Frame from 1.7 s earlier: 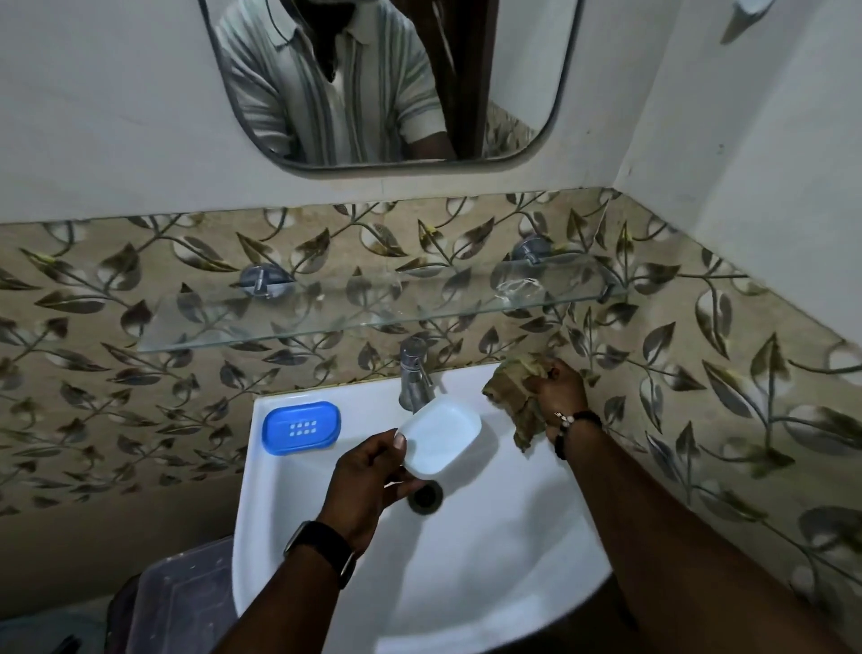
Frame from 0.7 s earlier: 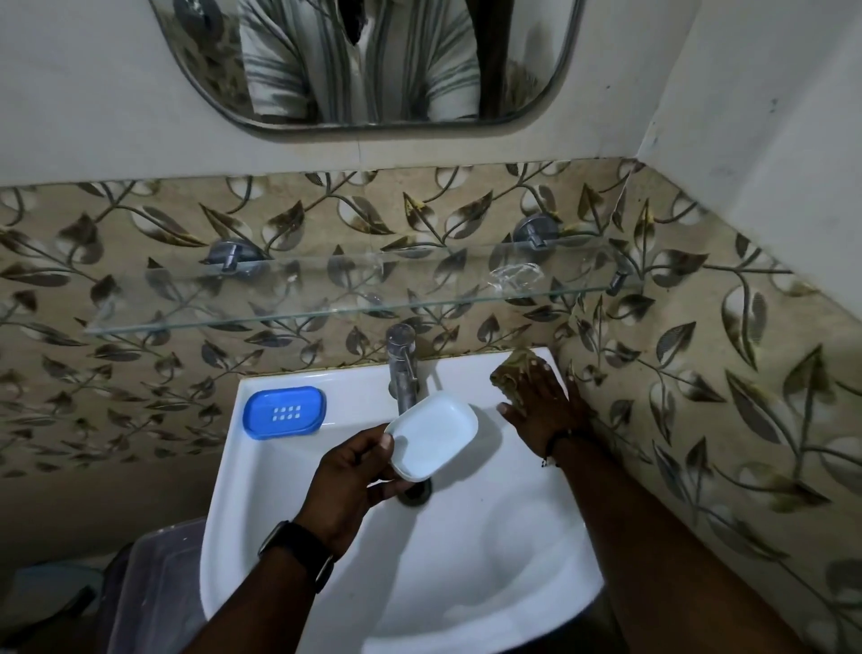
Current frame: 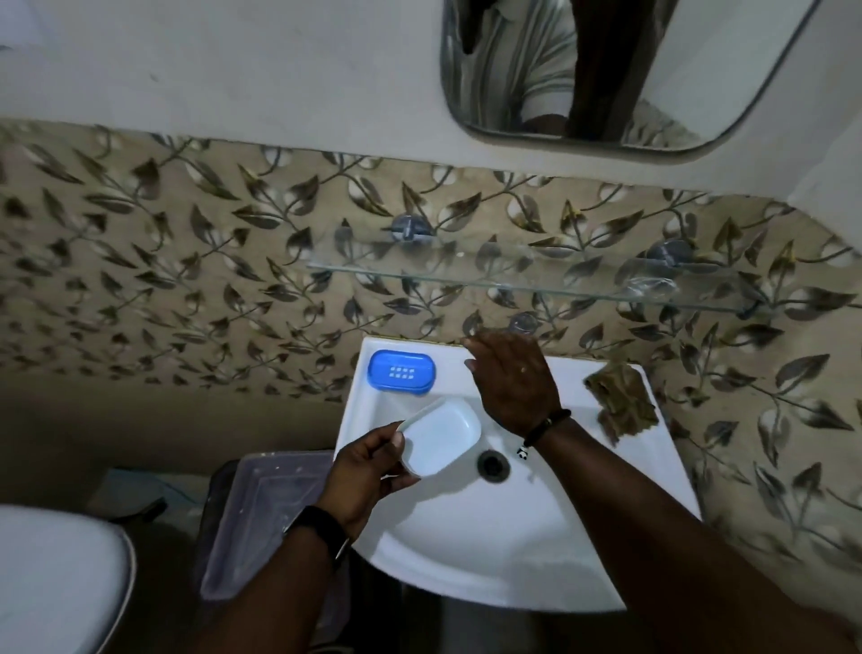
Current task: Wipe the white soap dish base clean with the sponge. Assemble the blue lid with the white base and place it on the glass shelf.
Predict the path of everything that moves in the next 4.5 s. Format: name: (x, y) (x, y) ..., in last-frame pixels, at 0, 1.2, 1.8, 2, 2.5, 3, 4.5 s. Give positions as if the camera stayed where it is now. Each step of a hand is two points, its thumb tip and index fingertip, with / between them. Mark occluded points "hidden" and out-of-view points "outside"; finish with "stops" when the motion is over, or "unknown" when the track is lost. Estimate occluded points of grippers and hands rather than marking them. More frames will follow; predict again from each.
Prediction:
white soap dish base: (439, 437) (371, 421) (418, 395) (418, 393) (420, 390) (422, 385) (451, 367)
blue soap dish lid: (401, 371) (409, 350) (434, 419) (440, 421) (435, 433) (431, 414) (446, 402)
left hand: (403, 438)/(410, 429) (331, 423)/(344, 419) (383, 399)/(396, 387) (390, 408)/(404, 391) (386, 405)/(416, 399) (422, 422)/(408, 369) (422, 386)/(423, 344)
right hand: (475, 355)/(470, 334) (441, 351)/(424, 332) (447, 384)/(430, 377) (457, 384)/(444, 375) (460, 392)/(447, 387) (476, 380)/(466, 361) (484, 386)/(479, 344)

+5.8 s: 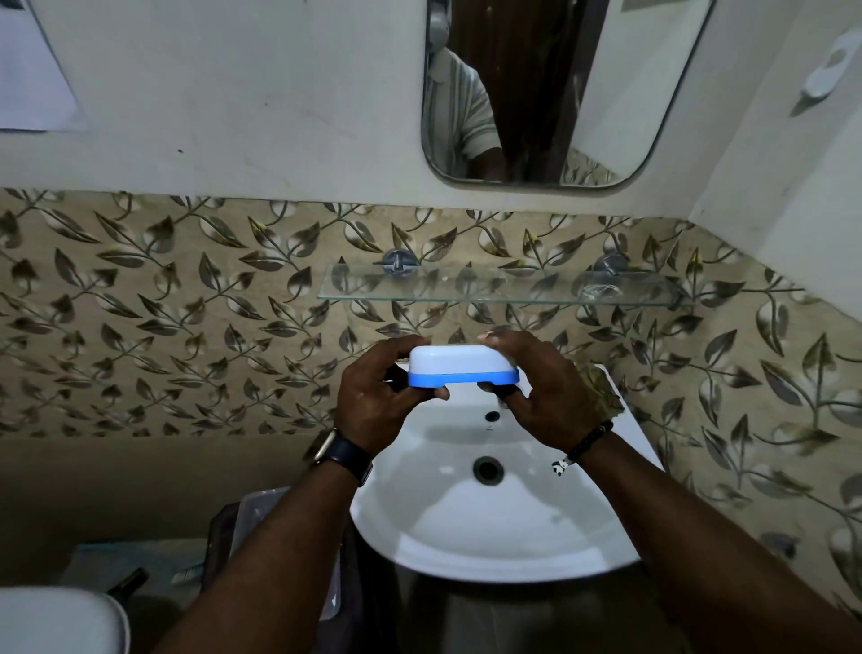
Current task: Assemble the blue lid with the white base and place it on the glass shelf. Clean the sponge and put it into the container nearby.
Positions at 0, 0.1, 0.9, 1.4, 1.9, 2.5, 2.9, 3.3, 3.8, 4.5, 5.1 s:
white soap dish base: (462, 360) (467, 353) (516, 244) (506, 266) (518, 264) (509, 264) (509, 264) (509, 264) (509, 264) (509, 264) hidden
blue soap dish lid: (462, 379) (467, 373) (511, 271) (502, 291) (515, 288) (495, 286) stops
olive-brown sponge cloth: (599, 391) (599, 391) (599, 391) (599, 391) (599, 391) (599, 391) (599, 391) (592, 389) (591, 389) (549, 342) (192, 329)
left hand: (440, 384)/(425, 347) (448, 378)/(432, 332) (511, 263)/(487, 223) (502, 278)/(484, 245) (520, 279)/(507, 239) (619, 342)/(632, 322) (604, 393)/(617, 378) (586, 403)/(595, 386) (584, 383)/(578, 375) (540, 335)/(527, 328) (157, 336)/(144, 328)
right hand: (485, 376)/(489, 338) (493, 375)/(495, 334) (543, 273)/(543, 233) (535, 288)/(532, 260) (554, 276)/(552, 239) (642, 332)/(658, 289) (628, 393)/(632, 360) (602, 396)/(604, 377) (606, 403)/(605, 386) (581, 327)/(577, 309) (230, 289)/(215, 274)

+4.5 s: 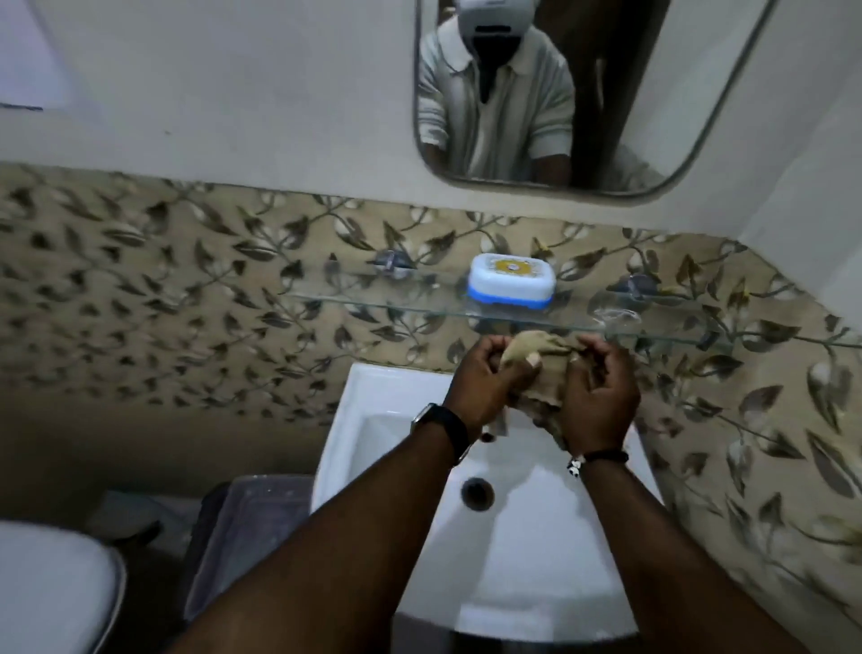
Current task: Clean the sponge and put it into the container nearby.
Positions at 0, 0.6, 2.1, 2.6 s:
olive-brown sponge cloth: (541, 373) (135, 324) (255, 499) (249, 497)
left hand: (531, 364)/(520, 353) (96, 328)/(79, 320) (254, 528)/(255, 505) (255, 528)/(252, 501)
right hand: (580, 362)/(579, 339) (180, 285)/(164, 268) (256, 540)/(265, 504) (257, 529)/(259, 497)

